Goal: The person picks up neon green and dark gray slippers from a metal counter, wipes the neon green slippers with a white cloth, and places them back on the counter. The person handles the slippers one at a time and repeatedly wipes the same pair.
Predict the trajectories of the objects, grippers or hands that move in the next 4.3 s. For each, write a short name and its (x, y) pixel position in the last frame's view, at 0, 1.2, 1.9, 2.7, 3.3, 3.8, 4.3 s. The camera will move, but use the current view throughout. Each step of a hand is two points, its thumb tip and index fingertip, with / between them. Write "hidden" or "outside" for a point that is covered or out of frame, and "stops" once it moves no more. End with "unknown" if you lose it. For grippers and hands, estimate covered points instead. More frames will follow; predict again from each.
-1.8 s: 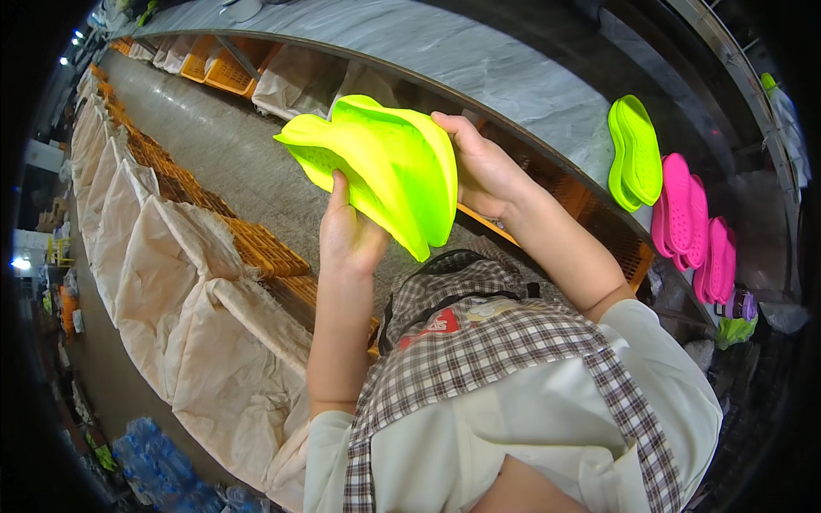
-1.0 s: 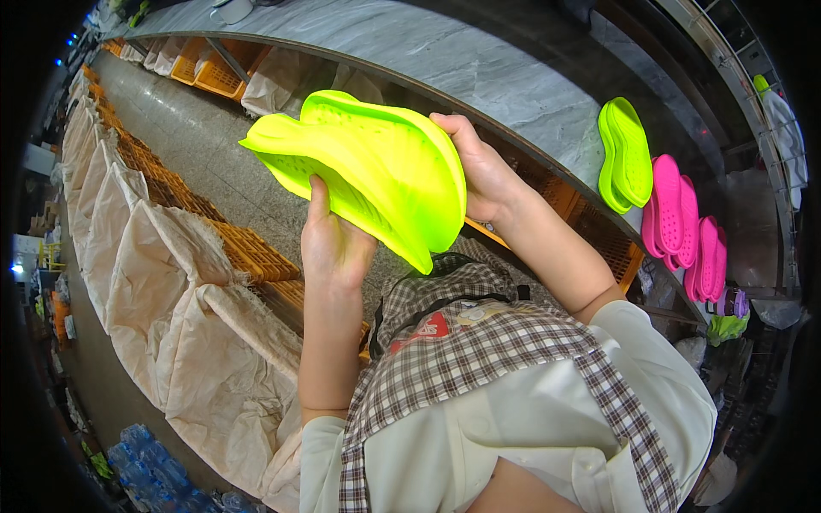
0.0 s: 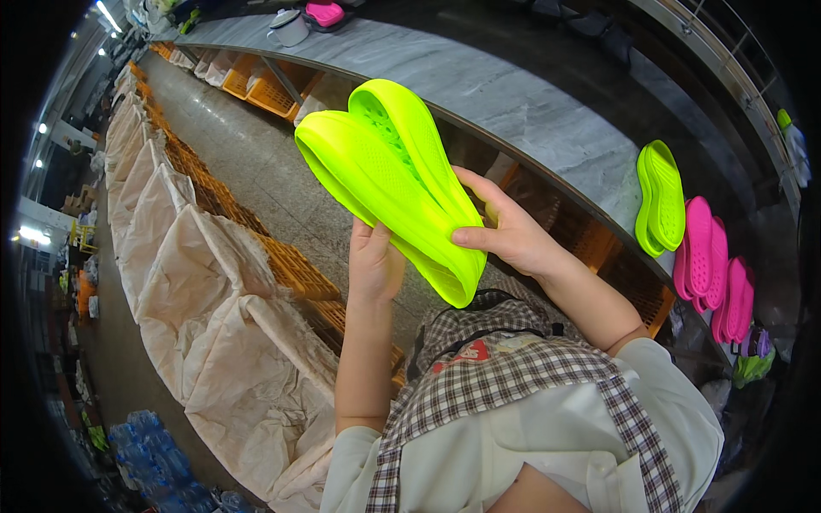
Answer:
neon green slipper sole: (410, 147) (446, 157) (459, 237) (462, 212) (525, 112) (532, 121) (538, 123)
neon green slipper sole: (385, 205) (414, 218) (412, 254) (384, 243) (362, 244) (377, 218) (434, 179)
left hand: (385, 212)/(384, 182) (407, 231)/(400, 204) (396, 221)/(416, 203) (359, 231)/(379, 215) (342, 237)/(349, 204) (361, 225)/(339, 205) (376, 205)/(377, 176)
right hand: (452, 237)/(451, 173) (462, 269)/(458, 181) (481, 206)/(458, 187) (505, 191)/(464, 184) (552, 121)/(535, 108) (549, 130)/(564, 115) (472, 227)/(464, 206)

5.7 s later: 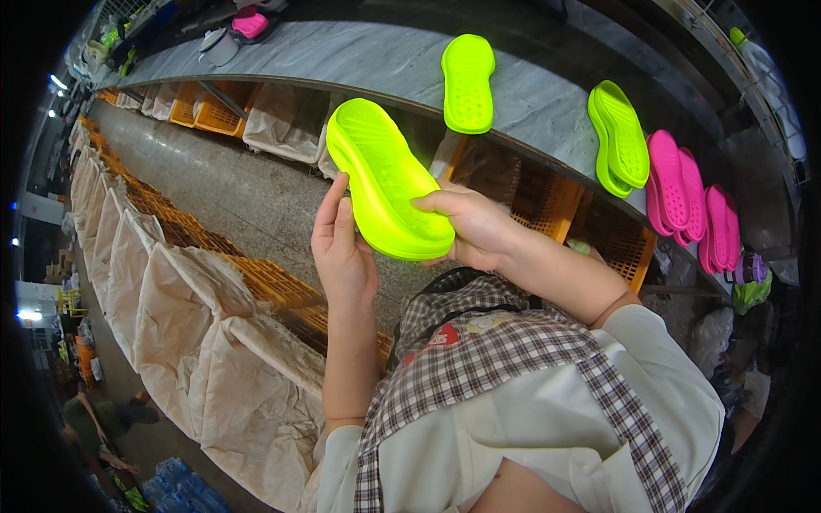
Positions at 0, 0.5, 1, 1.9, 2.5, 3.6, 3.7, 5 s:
neon green slipper sole: (468, 85) (468, 85) (475, 81) (485, 77) (481, 59) (326, 149) (304, 158) (140, 282)
neon green slipper sole: (385, 182) (462, 113) (514, 105) (570, 124) (579, 123) stops
left hand: (342, 199)/(346, 174) (359, 213)/(356, 197) (396, 199)/(397, 192) (440, 125)/(424, 126) (445, 135)/(431, 116) (355, 236)/(346, 195) (348, 246)/(328, 203) (195, 355)/(188, 301)
right hand: (417, 199)/(395, 188) (508, 156)/(453, 169) (549, 167)/(513, 182) (575, 161)/(571, 157) (589, 163)/(583, 163) (453, 302)/(457, 300) (447, 303)/(449, 300) (218, 332)/(225, 325)

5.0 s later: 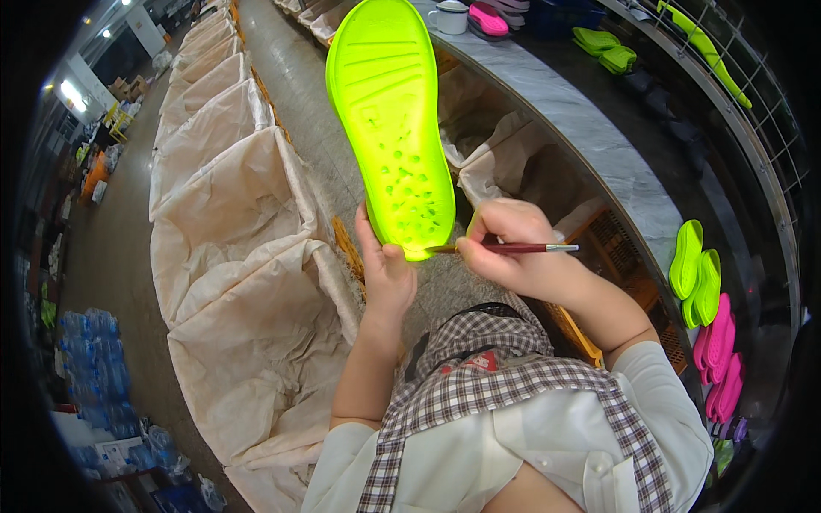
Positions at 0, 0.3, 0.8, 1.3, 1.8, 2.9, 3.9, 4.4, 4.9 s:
neon green slipper sole: (390, 128) (373, 135) (387, 96) (503, 12) (492, 13) stops
dark red pen: (511, 248) (498, 204) hidden hidden hidden hidden hidden hidden hidden
pair of gray slipper soles: (700, 154) (700, 154) (700, 154) (700, 154) (700, 154) (700, 154) hidden hidden (673, 139)
left hand: (387, 248)/(374, 193) (376, 221)/(356, 194) (417, 160)/(387, 141) (420, 155)/(412, 152) (421, 217)/(420, 224) (452, 284)/(463, 279) (497, 299)/(487, 294) (510, 297)/(501, 292) (508, 304)/(500, 297)
right hand: (466, 245)/(487, 243) (462, 193)/(477, 188) (445, 146)/(450, 139) (528, 39)/(532, 42) (522, 34)/(528, 34) (483, 319)/(482, 317) (692, 175)/(701, 183) (706, 150)/(710, 157) (683, 142)/(682, 148)

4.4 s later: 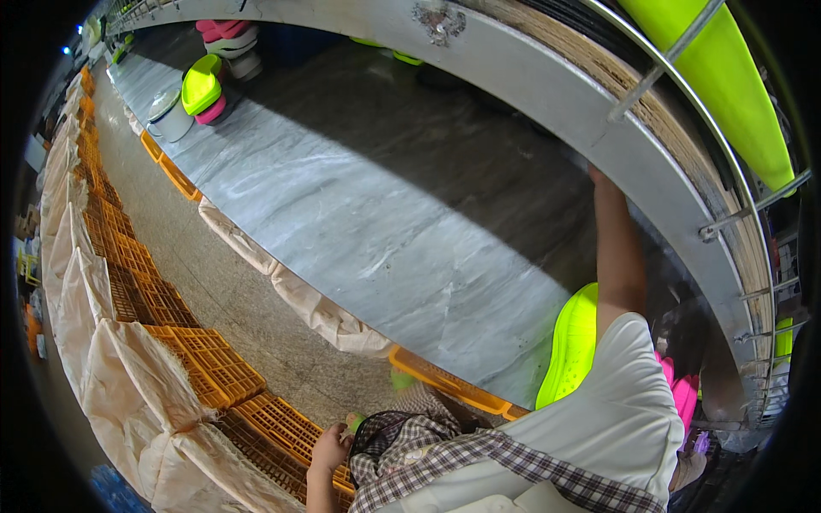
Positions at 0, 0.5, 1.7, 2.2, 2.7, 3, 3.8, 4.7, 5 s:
pair of gray slipper soles: hidden (545, 121) (113, 283) (91, 301) (99, 300) (100, 296) (92, 281) (129, 284) (134, 323)
pair of gray slipper soles: (572, 134) (572, 134) (111, 278) (109, 297) (117, 302) (113, 300) (95, 308) (130, 333) (115, 324)
left hand: (351, 437)/(343, 427) (352, 443)/(346, 431) (143, 277)/(169, 256) (131, 289)/(155, 271) (137, 283)/(157, 270) (137, 282)/(157, 267) (120, 292)/(145, 265) (134, 301)/(153, 285) (137, 313)/(155, 301)
right hand: (603, 125)/(610, 130) (561, 119)/(562, 124) (186, 377)/(204, 315) (135, 366)/(151, 289) (123, 331)/(143, 281) (127, 328)/(145, 287) (131, 345)/(146, 265) (181, 317)/(159, 259) (176, 309)/(148, 296)

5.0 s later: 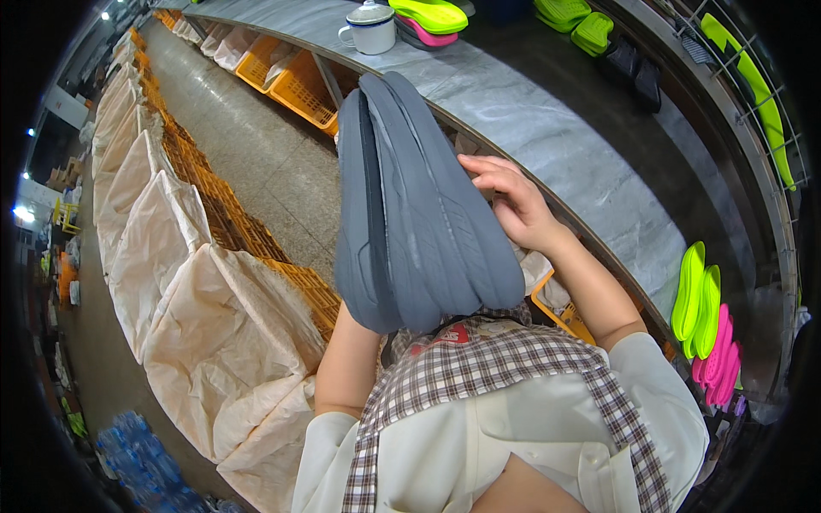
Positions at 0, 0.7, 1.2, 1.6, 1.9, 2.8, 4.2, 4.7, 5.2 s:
pair of gray slipper soles: (455, 205) (474, 194) (533, 180) (650, 210) (653, 231) (672, 261) stops
pair of gray slipper soles: (382, 212) (410, 211) (410, 197) (445, 196) (462, 193) (566, 191) (644, 234) stops
pair of charcoal black slipper soles: (648, 85) (648, 85) (648, 85) (648, 85) (648, 85) (648, 85) (648, 85) (651, 90) (542, 105)
left hand: (383, 209)/(407, 198) (406, 213)/(416, 194) (436, 193)/(442, 170) (459, 179)/(470, 167) (480, 179)/(489, 171) (576, 206)/(552, 159) (393, 308)/(379, 296) (419, 318)/(400, 298) (465, 207)/(450, 170)
right hand: (490, 200)/(475, 178) (498, 221)/(481, 185) (546, 209)/(529, 166) (655, 220)/(646, 203) (662, 242)/(659, 233) (592, 255)/(620, 206) (657, 122)/(657, 122) (665, 113)/(662, 114) (611, 202)/(599, 159)

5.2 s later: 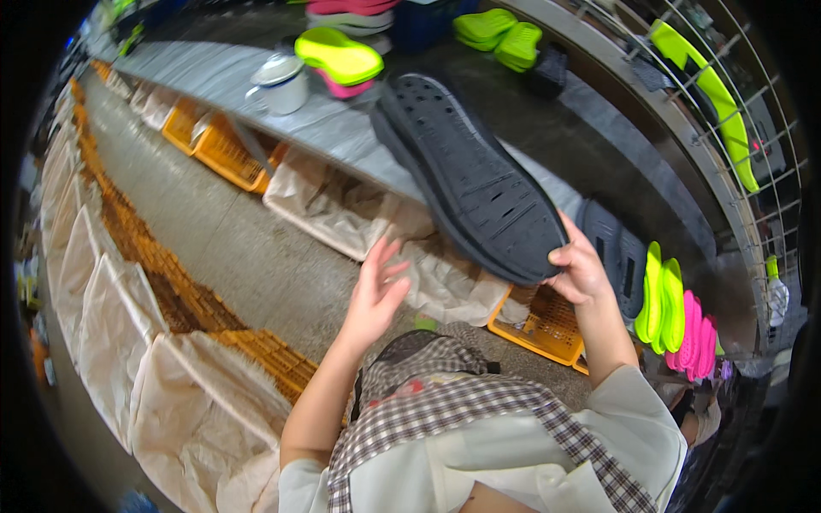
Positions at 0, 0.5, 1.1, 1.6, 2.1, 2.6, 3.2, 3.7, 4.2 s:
pair of charcoal black slipper soles: (468, 180) (272, 299) (266, 323) (280, 301) (290, 295) (312, 301) (309, 288) (307, 283) (360, 261)
left hand: (401, 283)/(379, 243) (258, 276)/(276, 249) (250, 287)/(276, 257) (290, 289)/(279, 260) (290, 297)/(295, 264) (320, 295)/(323, 267) (310, 300)/(311, 265) (321, 315)/(308, 268) (336, 324)/(293, 278)
right hand: (555, 255)/(537, 204) (406, 350)/(370, 284) (375, 413)/(323, 303) (345, 356)/(327, 270) (346, 355)/(323, 278) (366, 280)/(333, 272) (360, 334)/(342, 281) (374, 359)/(351, 296) (387, 301)/(405, 238)

